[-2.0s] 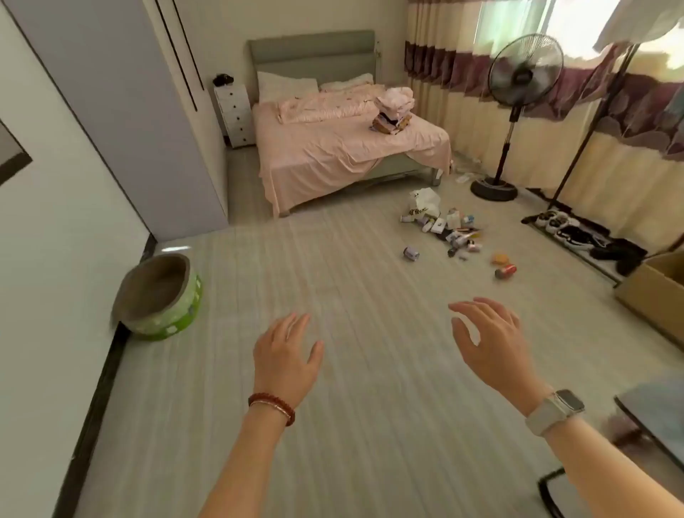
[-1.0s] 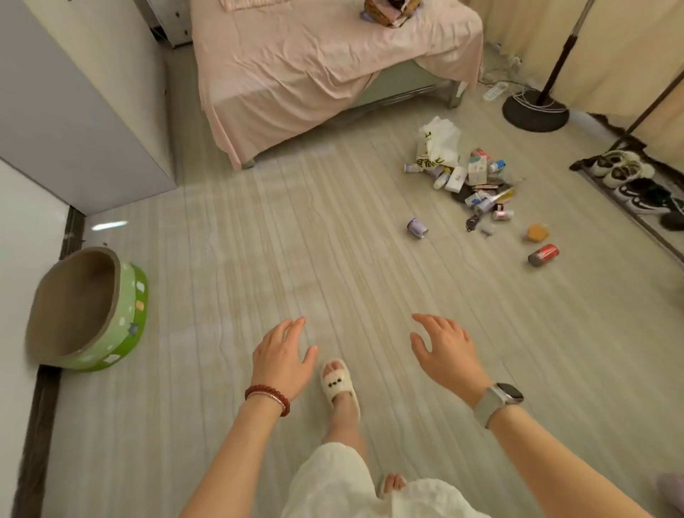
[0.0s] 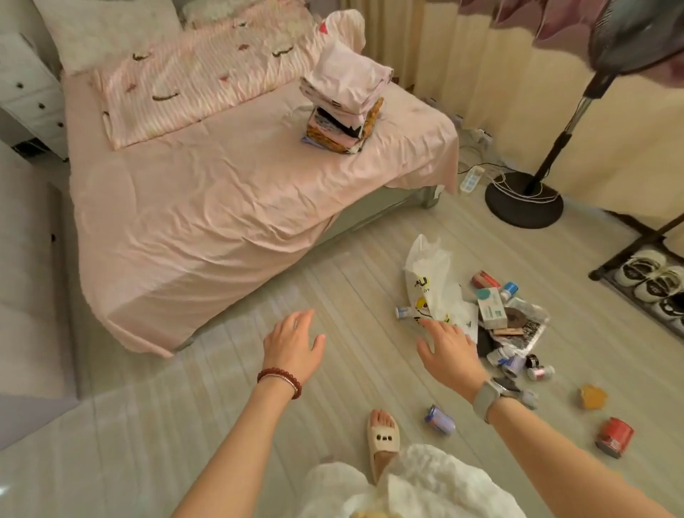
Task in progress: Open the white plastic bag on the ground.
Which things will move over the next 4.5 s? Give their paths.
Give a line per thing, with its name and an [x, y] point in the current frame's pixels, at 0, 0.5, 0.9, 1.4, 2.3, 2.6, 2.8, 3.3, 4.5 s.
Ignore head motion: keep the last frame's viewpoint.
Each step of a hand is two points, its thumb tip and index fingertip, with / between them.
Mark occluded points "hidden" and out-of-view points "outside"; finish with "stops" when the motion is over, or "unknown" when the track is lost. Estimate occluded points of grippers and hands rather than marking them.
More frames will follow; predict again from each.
white plastic bag with yellow cartoon print: [433, 284] [433, 284] [433, 284] [433, 284] [446, 256] [467, 240] [468, 228] [486, 217] [452, 198]
left hand: [319, 329]/[310, 305] [332, 185]/[331, 177] [408, 150]/[412, 148] [435, 208]/[438, 208] [460, 224]/[454, 219] [477, 203]/[471, 206] [483, 191]/[485, 195] [498, 185]/[498, 193] [489, 161]/[478, 156]
right hand: [419, 334]/[421, 315] [402, 207]/[409, 203] [443, 189]/[451, 195] [447, 240]/[449, 250] [466, 231]/[468, 228] [470, 214]/[481, 228] [478, 217]/[475, 219] [499, 202]/[506, 207] [481, 181]/[483, 191]

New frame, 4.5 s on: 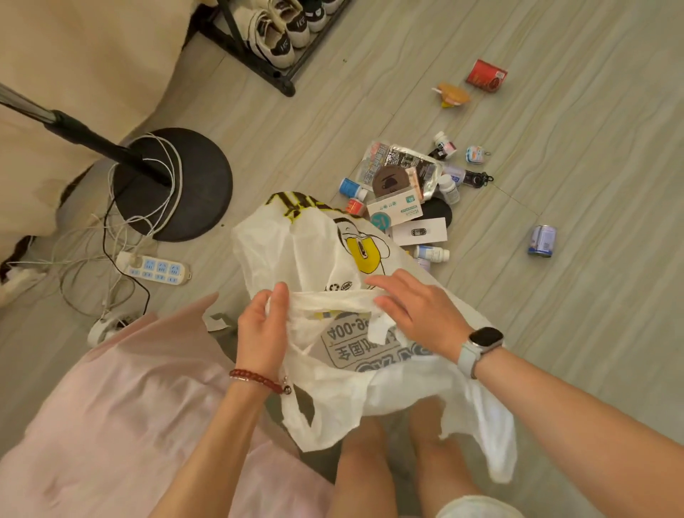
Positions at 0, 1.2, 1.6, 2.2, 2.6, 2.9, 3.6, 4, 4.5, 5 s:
white plastic bag with yellow cartoon print: [353, 326] [353, 356] [316, 327] [330, 213] [334, 219] [285, 246] [326, 154] [337, 137] [327, 123] [326, 127]
left hand: [280, 282]/[281, 312] [280, 305]/[294, 329] [240, 286]/[234, 283] [299, 128]/[306, 133] [334, 134]/[328, 135] [295, 165]/[291, 185] [318, 87]/[315, 98] [324, 91]/[315, 97] [294, 85]/[288, 79] [328, 133]/[329, 107]
right hand: [373, 291]/[366, 275] [397, 317]/[393, 311] [368, 243]/[359, 236] [354, 145]/[357, 127] [383, 198]/[379, 168] [325, 255]/[326, 238] [366, 125]/[361, 127] [366, 108]/[366, 108] [342, 129]/[347, 114] [348, 128]/[350, 103]

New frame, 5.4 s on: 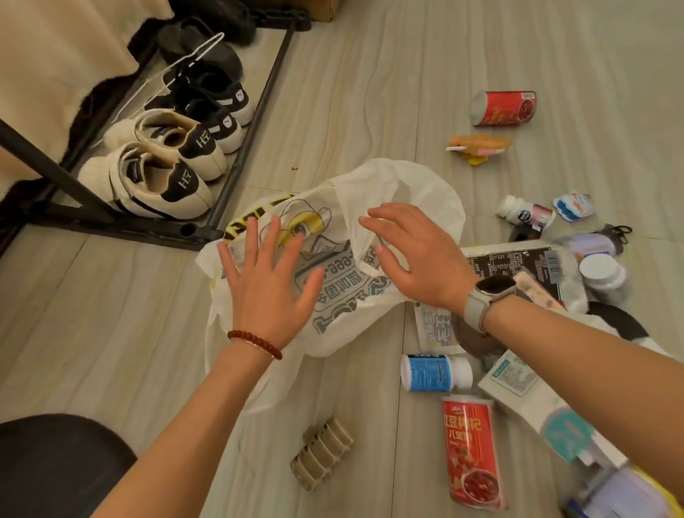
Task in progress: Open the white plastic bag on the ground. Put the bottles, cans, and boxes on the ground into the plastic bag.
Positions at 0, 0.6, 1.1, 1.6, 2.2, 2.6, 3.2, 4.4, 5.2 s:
white plastic bag with yellow cartoon print: [331, 267] [331, 267] [331, 267] [331, 267] [331, 267] [331, 267] [331, 267] [326, 249] [355, 251]
beige claw hair clip: [322, 453] [333, 440] [285, 273] [297, 300] stops
blue-labelled bottle with white cap: [436, 373] [427, 371] [371, 255] [305, 254] stops
red porridge can: [473, 451] [473, 451] [473, 451] [473, 451] [476, 443] [446, 432] [263, 274] [370, 256] [315, 228]
white and teal box: [550, 406] [550, 406] [550, 406] [550, 406] [554, 377] [560, 385] [348, 222] [378, 248] [378, 248]
left hand: [323, 265]/[304, 231] [348, 448]/[328, 398] [306, 273]/[261, 237] [362, 349]/[354, 318] [501, 466]/[444, 381] [448, 461]/[431, 386] [285, 292]/[235, 243] [372, 289]/[356, 237] [322, 249]/[296, 210]
right hand: [376, 243]/[363, 219] [423, 392]/[414, 343] [348, 279]/[373, 218] [436, 318]/[424, 295] [540, 358]/[619, 329] [554, 367]/[597, 329] [347, 214]/[386, 175] [448, 265]/[433, 251] [446, 285]/[460, 253]

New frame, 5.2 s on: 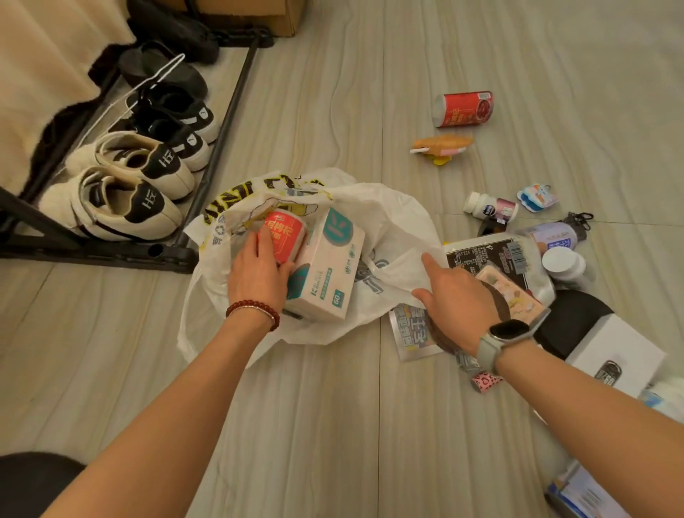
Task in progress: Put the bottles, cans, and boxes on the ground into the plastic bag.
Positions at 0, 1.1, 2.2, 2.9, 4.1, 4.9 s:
white plastic bag with yellow cartoon print: [321, 256] [296, 250] [297, 309] stops
red porridge can: [281, 237] [312, 240] stops
round brown coaster with cup logo: [470, 315] [470, 315] [470, 315] [470, 315] [450, 313] [315, 357]
small flat peach patterned case: [513, 296] [513, 296] [513, 296] [513, 296] [528, 288] [356, 342]
left hand: [289, 257]/[261, 221] [319, 282]/[317, 280] [260, 413]/[261, 416] [298, 408]/[288, 392] [430, 300]/[427, 298] [298, 324]/[292, 308]
right hand: [413, 283]/[426, 251] [388, 287]/[389, 221] [398, 363]/[364, 317] [397, 378]/[384, 347] [541, 300]/[537, 290] [358, 333]/[349, 312]

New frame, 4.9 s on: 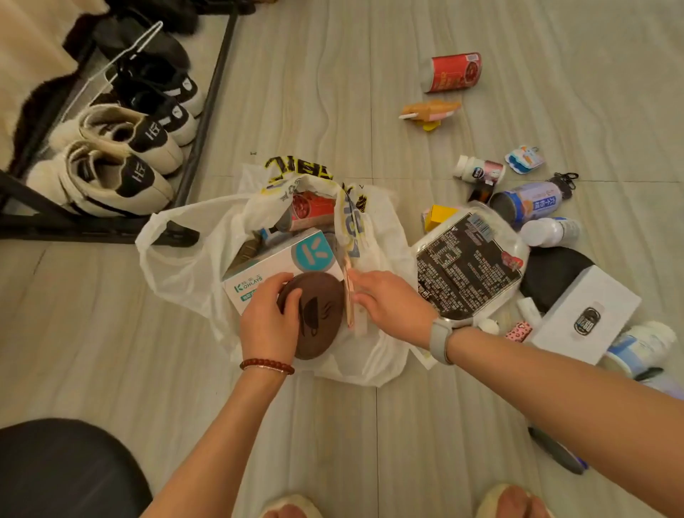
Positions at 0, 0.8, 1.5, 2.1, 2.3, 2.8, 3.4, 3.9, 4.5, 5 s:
white plastic bag with yellow cartoon print: [294, 272] [315, 262] [310, 261] [310, 261] [310, 261] [310, 261] [310, 261] [310, 261] [302, 271] [306, 258]
round brown coaster with cup logo: [312, 314] [356, 269] [319, 260] [323, 263] [323, 263] [323, 263] [323, 263] [323, 263] hidden hidden
small flat peach patterned case: [351, 294] [402, 305] stops
flat silver packet with black label: [467, 267] [467, 267] [467, 267] [481, 273] [478, 273] [499, 240] [256, 286] [219, 289] [243, 299] [275, 311]
small clear glass bottle with white cap: [486, 329] [486, 329] [484, 335] [482, 339] [476, 338] [538, 278] [405, 221] [318, 214] [329, 231] [329, 231]
left hand: [294, 285]/[288, 270] [361, 270]/[348, 246] [344, 276]/[340, 253] [435, 254]/[431, 233] [445, 263]/[430, 238] [473, 226]/[461, 222] [231, 230]/[240, 244] [190, 239]/[201, 257] [228, 245]/[236, 259] [272, 249]/[270, 269]
right hand: [352, 292]/[343, 273] [495, 249]/[488, 237] [436, 343]/[413, 311] [473, 351]/[463, 311] [463, 349]/[457, 317] [520, 281]/[524, 263] [387, 230]/[396, 206] [332, 210]/[315, 178] [345, 244]/[371, 255] [418, 212]/[410, 213]

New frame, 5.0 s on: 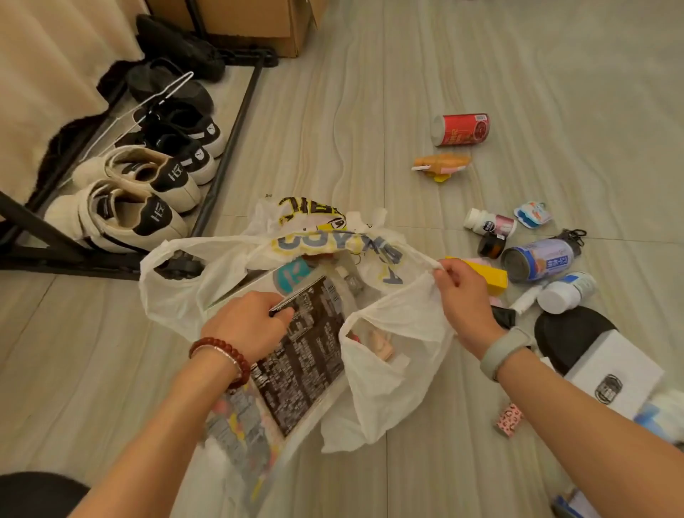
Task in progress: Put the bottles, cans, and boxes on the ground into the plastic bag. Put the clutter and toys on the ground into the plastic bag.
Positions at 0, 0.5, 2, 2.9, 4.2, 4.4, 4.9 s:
white plastic bag with yellow cartoon print: [326, 315] [314, 310] [310, 304] stops
flat silver packet with black label: [291, 368] [320, 332] [331, 341] [361, 331] stops
pink leopard-print tube: [511, 418] [511, 418] [511, 418] [511, 418] [537, 374] [489, 335] [334, 290]
white box with black oval picture: [608, 388] [608, 388] [608, 388] [608, 388] [617, 355] [591, 331] [399, 349]
left hand: [289, 301]/[286, 320] [295, 337]/[273, 312] [294, 319]/[290, 313] [352, 356]/[331, 311] [522, 375]/[504, 363] [474, 345]/[465, 331] [327, 285]/[315, 279]
right hand: [435, 267]/[426, 267] [448, 269]/[435, 258] [378, 422]/[389, 361] [409, 411]/[413, 345] [597, 342]/[630, 325] [571, 323]/[594, 298] [388, 347]/[395, 312]

